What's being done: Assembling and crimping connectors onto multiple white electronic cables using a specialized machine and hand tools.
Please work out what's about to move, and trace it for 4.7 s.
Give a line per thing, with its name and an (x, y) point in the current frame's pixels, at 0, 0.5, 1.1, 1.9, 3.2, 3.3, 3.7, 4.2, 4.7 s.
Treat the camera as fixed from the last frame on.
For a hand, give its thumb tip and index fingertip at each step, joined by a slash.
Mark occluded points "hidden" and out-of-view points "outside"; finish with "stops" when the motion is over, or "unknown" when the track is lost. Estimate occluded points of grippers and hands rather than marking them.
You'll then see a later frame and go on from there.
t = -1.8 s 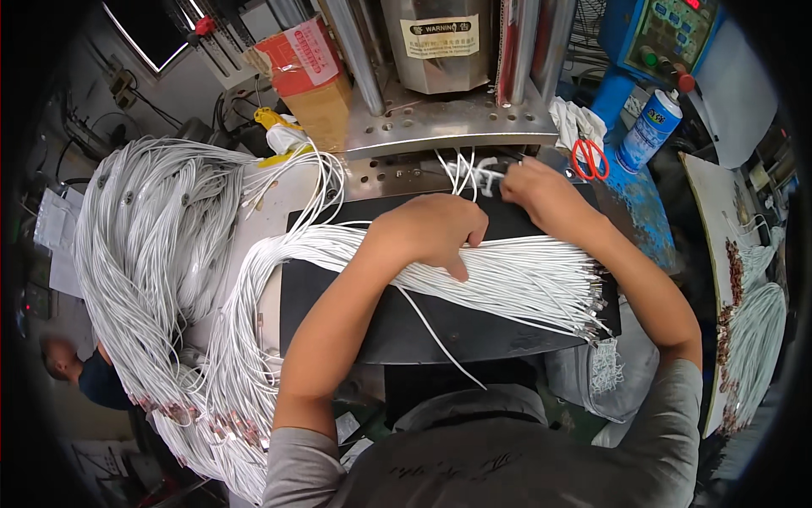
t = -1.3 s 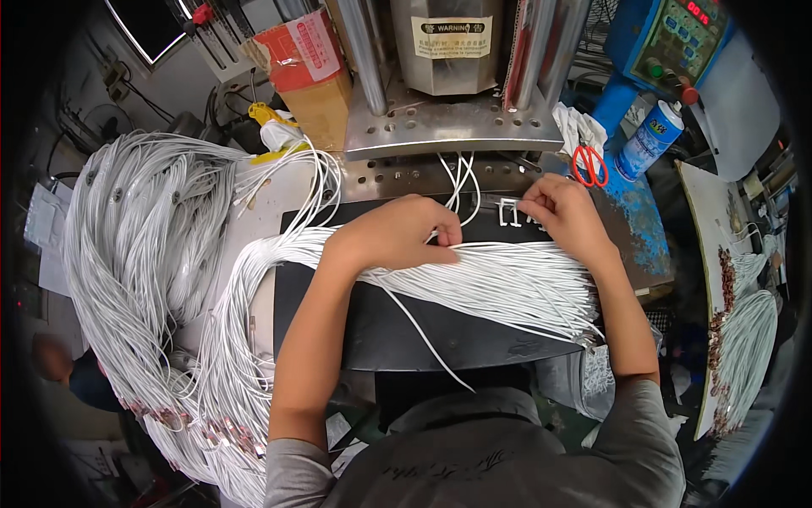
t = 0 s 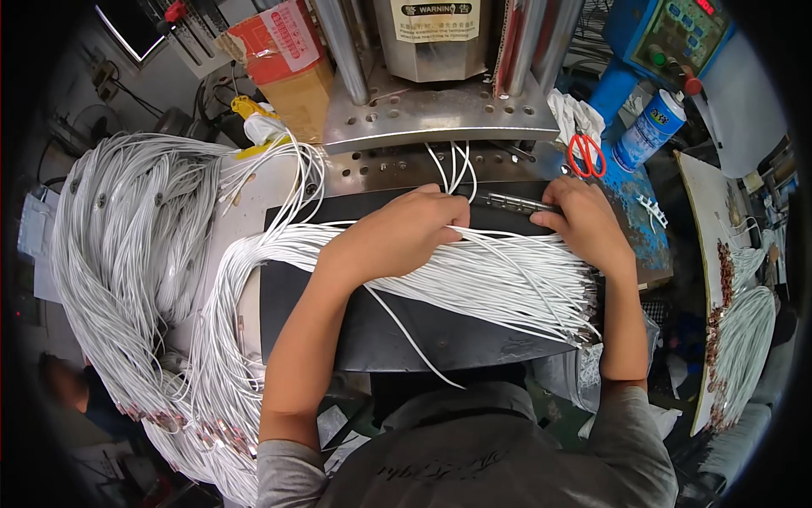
metal connector holder bar: (520, 204) (507, 206) (512, 205) (492, 177) (499, 174) (500, 175) (504, 173) (510, 179) (514, 174)
bunch of four white cables: (482, 236) (549, 318) (490, 269) (483, 259) (498, 252) (498, 253) (503, 248) (509, 246) (516, 240)
left hand: (459, 239)/(453, 232) (550, 338)/(547, 327) (526, 257)/(528, 260) (522, 238)/(513, 234) (519, 207)/(519, 226) (519, 207)/(518, 227) (515, 199)/(513, 221) (515, 206)/(510, 220) (504, 189)/(505, 201)
right hand: (541, 215)/(554, 201) (545, 227)/(550, 212) (546, 235)/(548, 229) (525, 206)/(516, 186) (526, 209)/(520, 180) (525, 211)/(520, 180) (530, 205)/(526, 179) (537, 204)/(534, 185) (543, 195)/(536, 179)

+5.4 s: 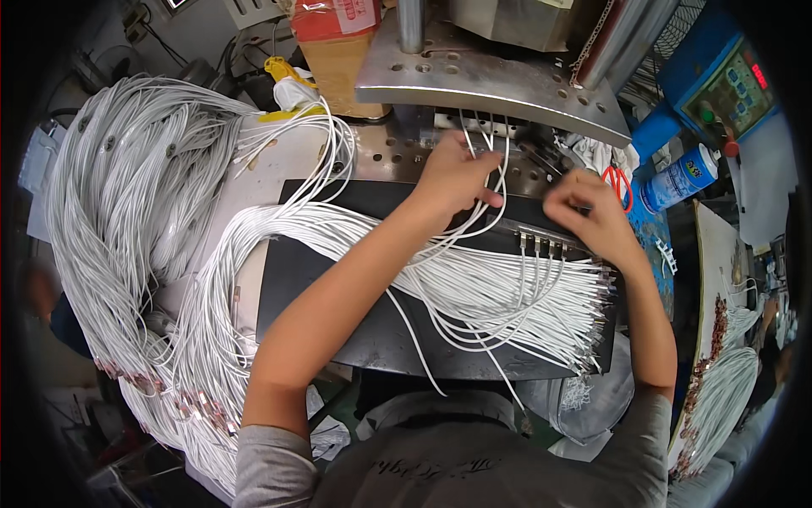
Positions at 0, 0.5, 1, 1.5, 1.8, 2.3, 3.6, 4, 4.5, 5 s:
metal connector holder bar: (543, 236) (543, 236) (543, 236) (543, 236) (547, 233) (525, 169) hidden (483, 128) hidden hidden
metal connector holder bar: (482, 126) (482, 126) (488, 142) (496, 166) (533, 209) stops
white plastic molding runner: hidden hidden hidden (501, 175) (511, 192) stops
bunch of four white cables: (488, 163) (484, 154) (474, 157) (333, 135) (332, 135) (332, 135) hidden hidden hidden hidden
bunch of four white cables: (539, 287) (539, 287) (539, 287) (539, 287) (544, 281) (525, 224) (494, 179) stops
left hand: (489, 137)/(478, 139) (499, 161)/(500, 178) (422, 180)/(438, 188) (403, 187)/(391, 172) (533, 270)/(530, 241) (541, 273)/(526, 267) (481, 134)/(471, 100) (394, 358)/(417, 302) (350, 346)/(402, 319) (357, 349)/(402, 320)
right hand: (553, 211)/(552, 201) (533, 117)/(533, 99) (537, 119)/(535, 108) (538, 174)/(545, 159) (578, 244)/(585, 237) (565, 182)/(567, 173) (497, 138)/(496, 107) (557, 342)/(550, 307) (571, 363)/(554, 317) (566, 368)/(556, 320)

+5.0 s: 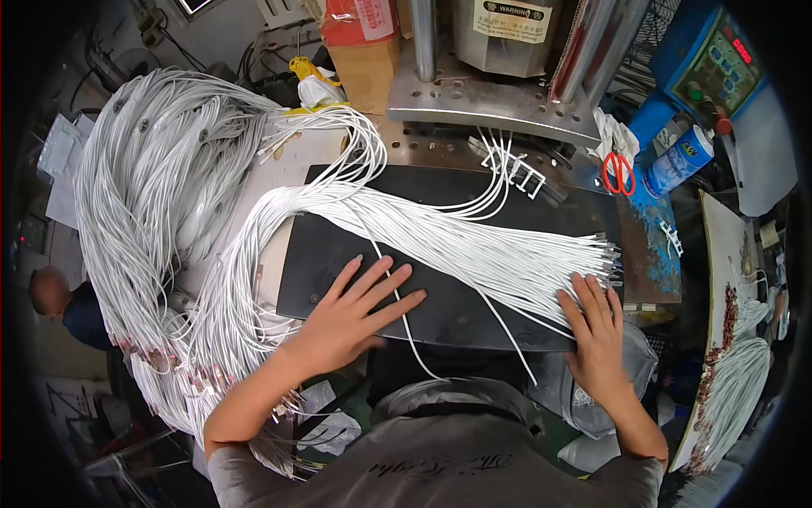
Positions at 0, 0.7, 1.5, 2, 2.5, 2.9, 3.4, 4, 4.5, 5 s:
metal connector holder bar: (520, 171) (520, 171) (520, 171) (520, 171) (551, 181) (555, 184) (564, 169) (534, 165) (537, 161) (527, 159)
white plastic molding runner: (515, 171) (515, 171) (529, 193) (578, 178) (651, 204) stops
bunch of four white cables: hidden hidden hidden (516, 209) (507, 226) (570, 326) (527, 252) (506, 251) (519, 245) (521, 244)
large bundle of white cables: (463, 250) (456, 230) (444, 216) stops
left hand: (373, 323)/(416, 291) (366, 173)/(354, 180) (494, 224)/(492, 212) (503, 211)/(500, 206) (499, 233)/(503, 216) (556, 317)/(551, 316) (557, 245)/(556, 254) (545, 223)/(538, 232) (553, 212)/(552, 226) (552, 206)/(553, 223)
right hand: (576, 347)/(564, 295) (564, 294)/(563, 235) (542, 214)/(545, 204) (581, 179)/(587, 170) (559, 201)/(573, 198) (567, 217)/(574, 208) (572, 217)/(568, 211) (552, 206)/(546, 188) (565, 186)/(544, 179) (565, 183)/(546, 176)

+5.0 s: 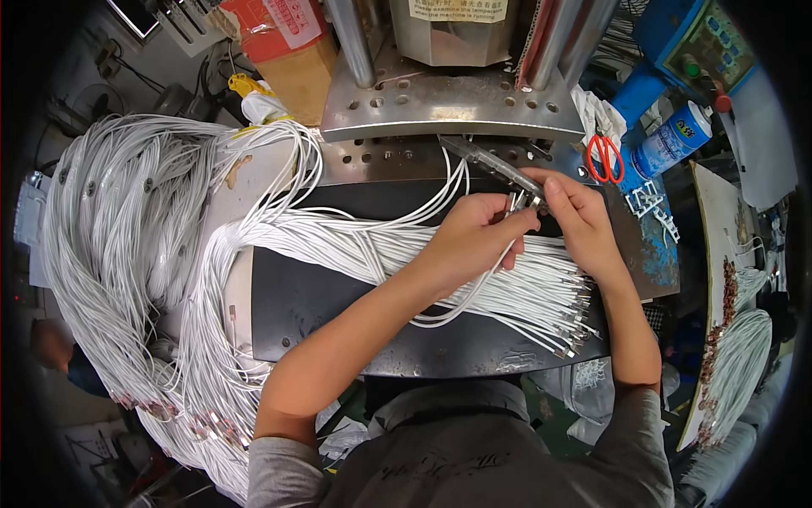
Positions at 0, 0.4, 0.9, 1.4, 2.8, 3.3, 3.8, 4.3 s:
metal connector holder bar: (497, 166) (521, 172) (510, 180) (530, 163) (531, 177) (526, 209) stops
bunch of four white cables: (455, 171) (455, 171) (455, 171) (455, 171) (455, 171) (454, 146) (448, 137) (462, 157)
bunch of four white cables: (500, 257) (506, 255) (504, 262) (517, 240) (521, 236) (524, 253) stops
left hand: (532, 213)/(534, 231) (526, 201)/(526, 219) (525, 216)/(522, 220) (518, 194)/(518, 198) (513, 195)/(512, 198) (471, 129)/(471, 138) (469, 137)/(474, 154) (450, 199)/(459, 209)
right hand: (545, 183)/(522, 175) (536, 205)/(531, 171) (529, 215)/(526, 179) (550, 191)/(545, 169) (553, 199)/(551, 177) (519, 110)/(516, 91) (506, 94)/(504, 80) (521, 93)/(520, 78)

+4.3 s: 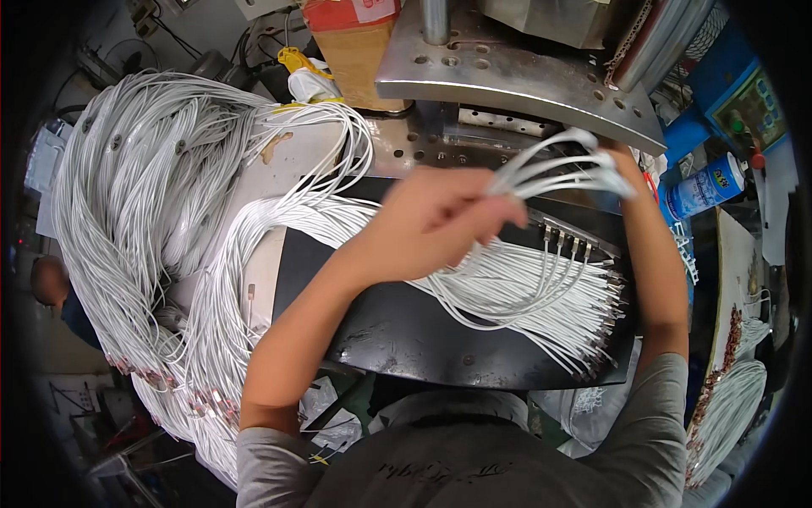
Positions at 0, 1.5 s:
metal connector holder bar: (568, 231) (545, 169)
bunch of four white cables: (533, 175) (340, 135)
bunch of four white cables: (561, 272) (543, 222)
left hand: (504, 212)/(507, 222) (557, 268)/(540, 261)
right hand: (567, 112)/(567, 98) (585, 176)/(586, 167)

